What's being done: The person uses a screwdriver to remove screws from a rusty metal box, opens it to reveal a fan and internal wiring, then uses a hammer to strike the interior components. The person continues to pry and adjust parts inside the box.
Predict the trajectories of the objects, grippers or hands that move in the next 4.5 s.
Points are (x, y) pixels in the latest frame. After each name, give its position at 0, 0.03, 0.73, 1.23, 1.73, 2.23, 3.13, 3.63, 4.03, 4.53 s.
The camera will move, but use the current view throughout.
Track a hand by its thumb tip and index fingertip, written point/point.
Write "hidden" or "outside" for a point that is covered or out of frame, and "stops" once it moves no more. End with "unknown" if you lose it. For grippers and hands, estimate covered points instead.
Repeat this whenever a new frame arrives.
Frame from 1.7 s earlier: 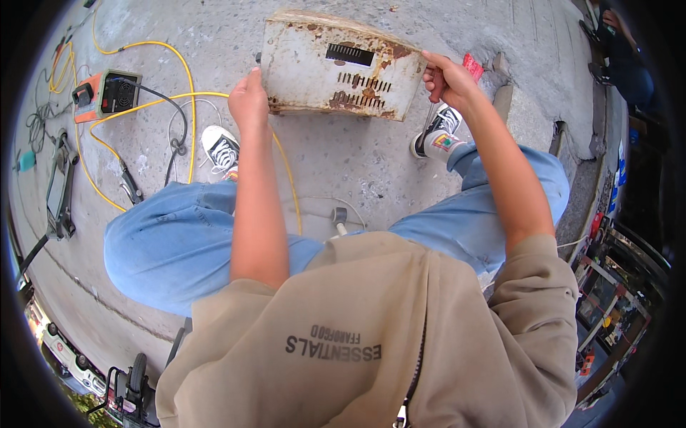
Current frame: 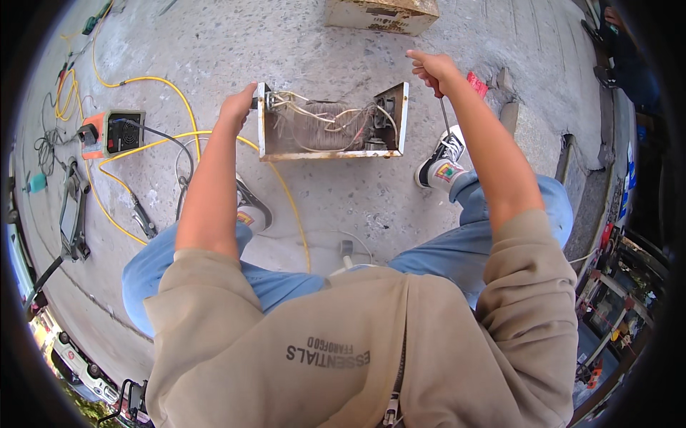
metal charger chassis with coil and wiring: (332, 123) (332, 123) (331, 145) (330, 176) (332, 188) (331, 188) (348, 164) (352, 162) stops
red-handled screwdriver: (441, 97) (439, 101) (428, 136) (400, 165) (409, 201) (412, 204) (412, 127) (397, 166) (381, 209) (375, 210)
left hand: (254, 81)/(253, 105) (257, 84)/(256, 108) (250, 111)/(252, 131) (255, 164)/(254, 180) (281, 194)/(264, 198) (278, 197)/(263, 198) (318, 193)/(301, 208) (324, 209)/(326, 208) (334, 211)/(330, 207) (342, 209)/(335, 206)
right hand: (409, 48)/(415, 63) (405, 55)/(412, 71) (396, 105)/(405, 112) (391, 173)/(397, 158) (384, 190)/(396, 188) (388, 194)/(396, 188) (403, 133)/(408, 129) (380, 169)/(382, 163) (360, 206)/(366, 208) (360, 209)/(360, 206)

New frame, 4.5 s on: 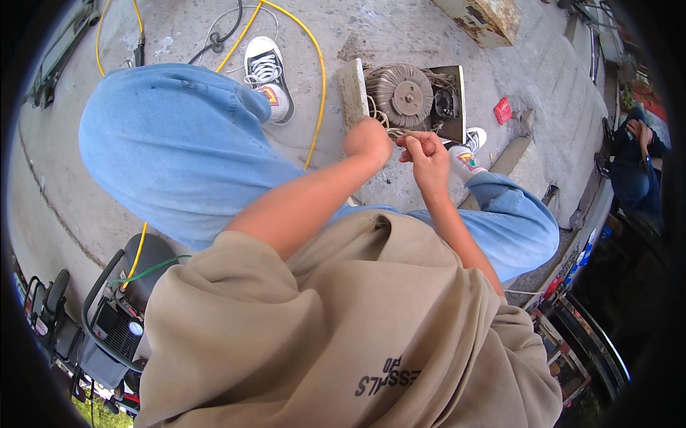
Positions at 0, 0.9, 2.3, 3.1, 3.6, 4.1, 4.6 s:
metal charger chassis with coil and wiring: (405, 103) (414, 102) (399, 100) (422, 110) (461, 121) (468, 116) (470, 105)
red-handled screwdriver: (422, 144) (431, 137) (379, 162) (398, 167) (491, 149) (519, 130) (524, 123)
left hand: (377, 136)/(368, 133) (376, 61)/(388, 67) (345, 61)/(324, 65) (349, 105)/(351, 96) (416, 104)/(411, 90) (459, 72)/(447, 63) (460, 51)/(442, 60)
right hand: (409, 137)/(407, 136) (438, 130)/(432, 135) (350, 146)/(354, 139) (399, 173)/(395, 166) (492, 164)/(475, 142) (504, 130)/(498, 114) (508, 114)/(505, 106)

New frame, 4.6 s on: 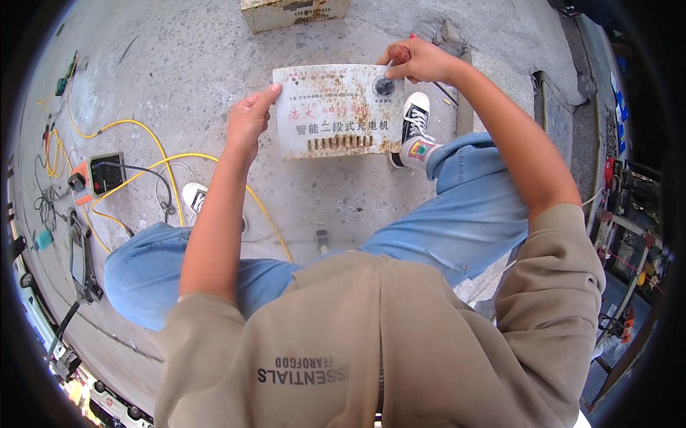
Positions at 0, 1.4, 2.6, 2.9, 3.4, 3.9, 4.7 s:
metal charger chassis with coil and wiring: (338, 112) (327, 95) (329, 84) (331, 82) (335, 82) stops
red-handled screwdriver: (414, 64) (402, 41) (297, 36) (290, 36) (295, 38) (275, 35) (283, 39)
left hand: (276, 86)/(278, 105) (268, 113)/(280, 111) (279, 64)/(297, 69) (280, 64)/(297, 66) (285, 64)/(301, 65) (284, 62)/(303, 66) (286, 64)/(306, 71)
right hand: (387, 76)/(380, 69) (374, 38)/(379, 39) (293, 35)/(293, 30) (290, 23)/(293, 24) (300, 34)/(309, 27) (267, 30)/(284, 31) (297, 24)/(284, 30)

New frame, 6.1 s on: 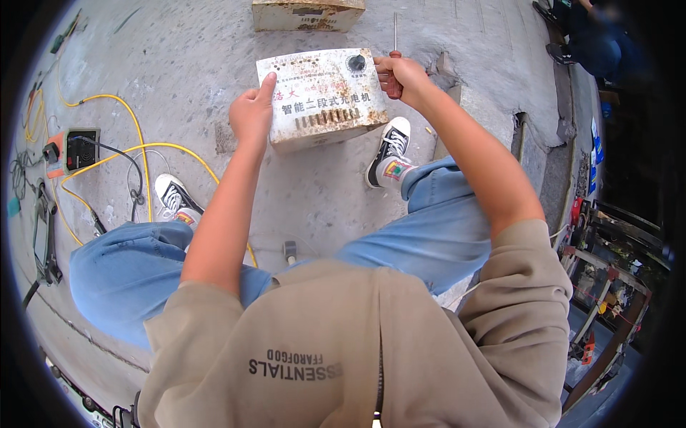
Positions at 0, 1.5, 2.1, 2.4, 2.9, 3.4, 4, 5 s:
metal charger chassis with coil and wiring: (324, 101) (324, 176) (336, 178) (332, 177) (303, 146) (286, 151) (291, 154) (291, 123)
red-handled screwdriver: (394, 60) (391, 193) (388, 211) (387, 219) (366, 166) (338, 102) (319, 87) (348, 78)
left hand: (273, 75)/(271, 105) (302, 224)/(308, 253) (290, 151)/(271, 146) (279, 142)/(269, 138) (301, 88)/(297, 78) (230, 141)/(209, 162) (260, 194)/(249, 206) (244, 132)/(231, 145)
right hand: (375, 67)/(372, 63) (381, 220)/(396, 199) (399, 214)/(397, 205) (392, 221)/(392, 213) (311, 227)/(317, 221) (330, 116)/(342, 108) (315, 99)/(325, 94) (345, 86)/(355, 87)

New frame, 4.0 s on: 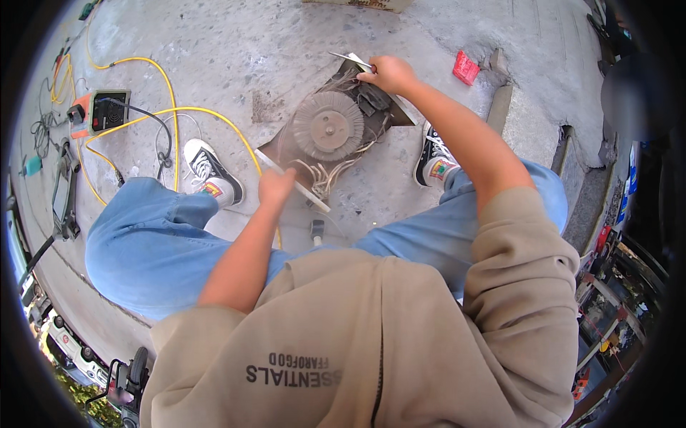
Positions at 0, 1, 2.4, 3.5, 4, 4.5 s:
metal charger chassis with coil and wiring: (330, 132) (334, 101) stops
red-handled screwdriver: (367, 66) (398, 60) (390, 163) (423, 221) (421, 223) hidden
left hand: (293, 168)/(280, 177) (283, 103)/(268, 115) (337, 146)/(375, 147) (427, 214)/(432, 216) (441, 210)/(468, 218) (421, 146)/(419, 163)
right hand: (361, 77)/(373, 74) (394, 68)/(405, 71) (387, 161)/(355, 136) (438, 214)/(410, 230) (483, 236)/(467, 230) (630, 233)/(643, 222)

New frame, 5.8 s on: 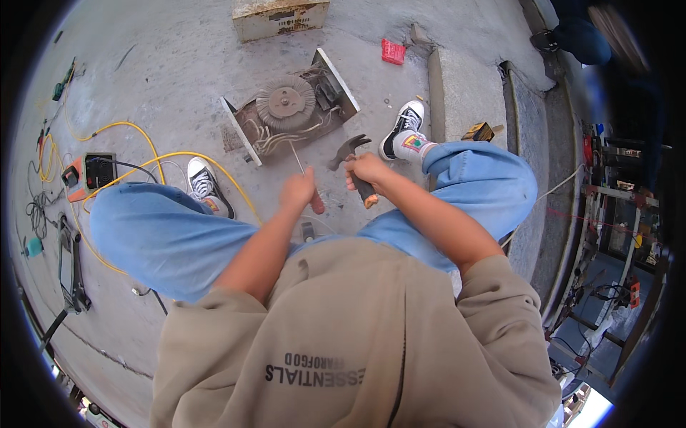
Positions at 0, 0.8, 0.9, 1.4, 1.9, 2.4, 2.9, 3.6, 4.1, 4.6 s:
red-handled screwdriver: (307, 180) hidden hidden hidden (348, 167) stops
claw hammer: (356, 169) (358, 176) (357, 180) (345, 177) (328, 172) (347, 171) (326, 173) (333, 173) (339, 189) (344, 175)
left hand: (312, 168)/(310, 191) (329, 165)/(334, 168) (329, 163)/(334, 162) (301, 167)/(309, 166) (295, 157)/(301, 154) (296, 163)/(300, 158) (295, 160)/(302, 161) (312, 151)/(317, 151) (336, 125)/(331, 129) (333, 136)/(328, 148)
right hand: (345, 165)/(345, 168) (349, 170)/(355, 171) (348, 174)/(353, 174) (337, 173)/(341, 167) (328, 177)/(328, 178) (348, 183)/(351, 186) (337, 184)/(337, 176) (347, 175)/(349, 173) (337, 194)/(340, 199) (350, 185)/(350, 182)

